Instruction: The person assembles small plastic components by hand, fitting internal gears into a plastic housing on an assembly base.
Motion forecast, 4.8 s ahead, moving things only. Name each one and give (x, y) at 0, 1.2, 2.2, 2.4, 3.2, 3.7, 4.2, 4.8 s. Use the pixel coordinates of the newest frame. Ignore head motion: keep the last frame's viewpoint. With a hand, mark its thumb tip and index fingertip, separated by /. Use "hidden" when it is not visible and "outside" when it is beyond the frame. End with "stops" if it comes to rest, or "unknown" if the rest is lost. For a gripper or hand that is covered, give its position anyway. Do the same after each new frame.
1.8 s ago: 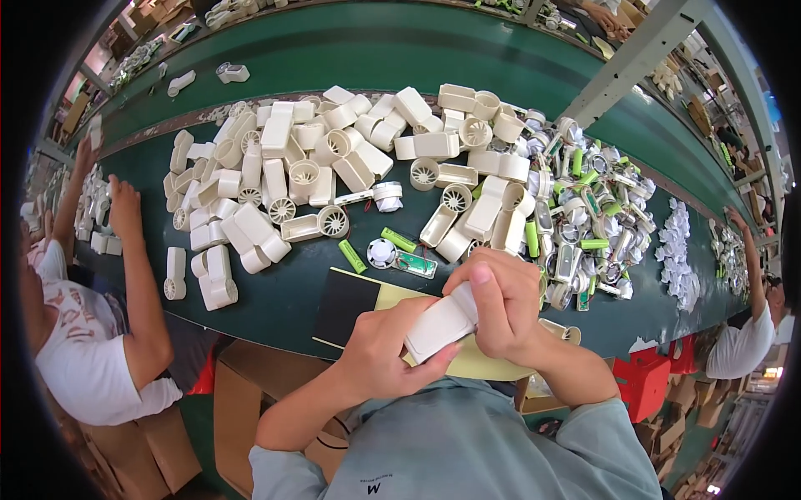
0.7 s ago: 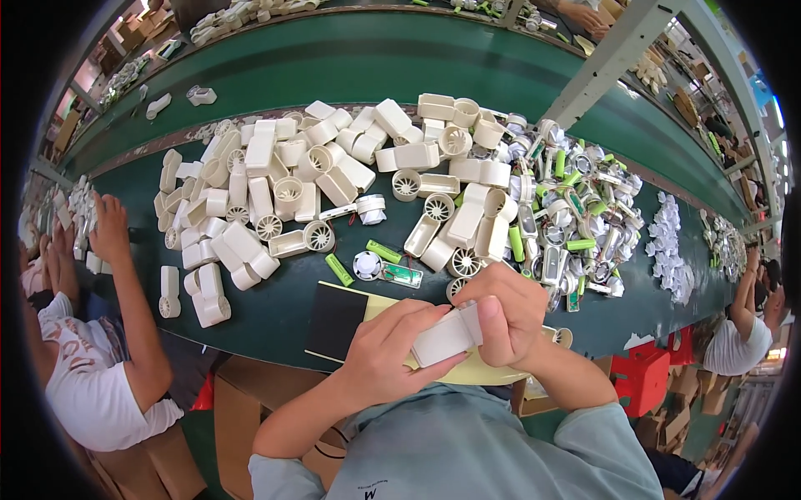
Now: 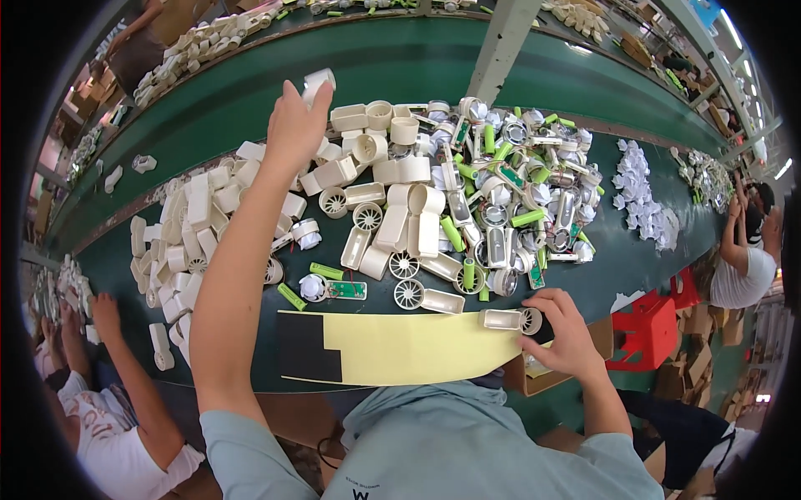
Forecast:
white mini fan housing: (318, 86) (273, 129) stops
white mini fan housing: (512, 320) (317, 311) (292, 323) (293, 316) (312, 316) (328, 342) (333, 338) (358, 356)
fan motor assembly with green battery: (329, 289) (337, 328) (258, 340) (266, 334) (277, 323) (311, 320) (320, 317) (358, 330)
yellow sheet with black foam pads: (407, 347) (407, 347) (412, 339) (413, 343) (387, 345) (372, 373) stops
left hand: (325, 87)/(295, 86) (286, 314)/(336, 282) (293, 331)/(322, 333) (295, 325)/(319, 321) (316, 324)/(327, 307) (343, 369)/(344, 319) (342, 362)/(355, 316) (344, 378)/(361, 335)
right hand: (527, 339)/(533, 305) (347, 328)/(327, 288) (353, 367)/(341, 343) (344, 359)/(333, 340) (395, 366)/(381, 354) (364, 361)/(333, 356) (386, 355)/(346, 352) (348, 302)/(332, 265)

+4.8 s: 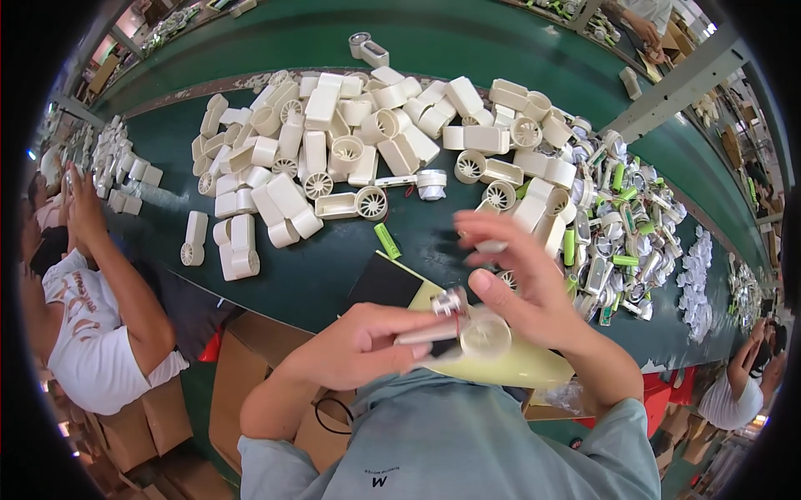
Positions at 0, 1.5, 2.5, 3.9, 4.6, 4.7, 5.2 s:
white mini fan housing: (458, 334) (429, 328) (423, 314) (486, 320) (510, 317) (509, 317) (510, 324)
fan motor assembly with green battery: (448, 304) (441, 305) (444, 296) (476, 305) hidden hidden hidden
left hand: (423, 351)/(457, 311) (442, 345)/(444, 313) (437, 330)/(440, 281) (430, 279)/(470, 337) (486, 339)/(468, 301) stops
right hand: (475, 274)/(469, 228) (477, 329)/(450, 301) (480, 312)/(454, 295) (498, 315)/(487, 288) (555, 298)/(499, 288) (551, 296)/(501, 287) (553, 297)/(506, 292)

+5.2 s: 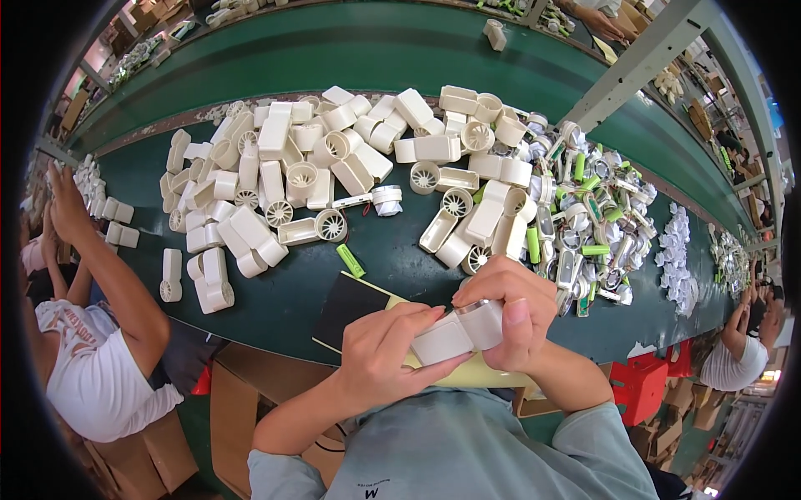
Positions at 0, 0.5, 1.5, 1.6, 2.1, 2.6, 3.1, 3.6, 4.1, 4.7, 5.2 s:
white mini fan housing: (457, 334) (461, 319) (457, 89) (456, 77) stops
white mini fan housing: hidden hidden (471, 72) (471, 72) (403, 246) (402, 305) (413, 274) (414, 279) (472, 296) (416, 344) (371, 348)
fan motor assembly with green battery: hidden hidden hidden hidden hidden hidden hidden (542, 199) (561, 302) (471, 321) (399, 309)
yellow sheet with black foam pads: (457, 371) (457, 371) (453, 327) stops
left hand: (462, 349)/(438, 313) (466, 338)/(451, 297) (445, 357)/(456, 314) (441, 345)/(454, 309) (405, 291)/(390, 226) (397, 308)/(417, 298) (404, 277)/(423, 257) (405, 285)/(421, 266) (441, 264)/(486, 283) (415, 361)/(430, 318) (358, 357)/(381, 340)
right hand: (514, 299)/(468, 298) (495, 265)/(467, 286) (495, 96)/(484, 69) (481, 96)/(453, 67) (427, 261)/(413, 224) (568, 144)/(556, 132) (627, 193)/(625, 178) (575, 206)/(567, 186) (549, 334)/(551, 245) (470, 330)/(473, 305) (417, 317)/(423, 271)

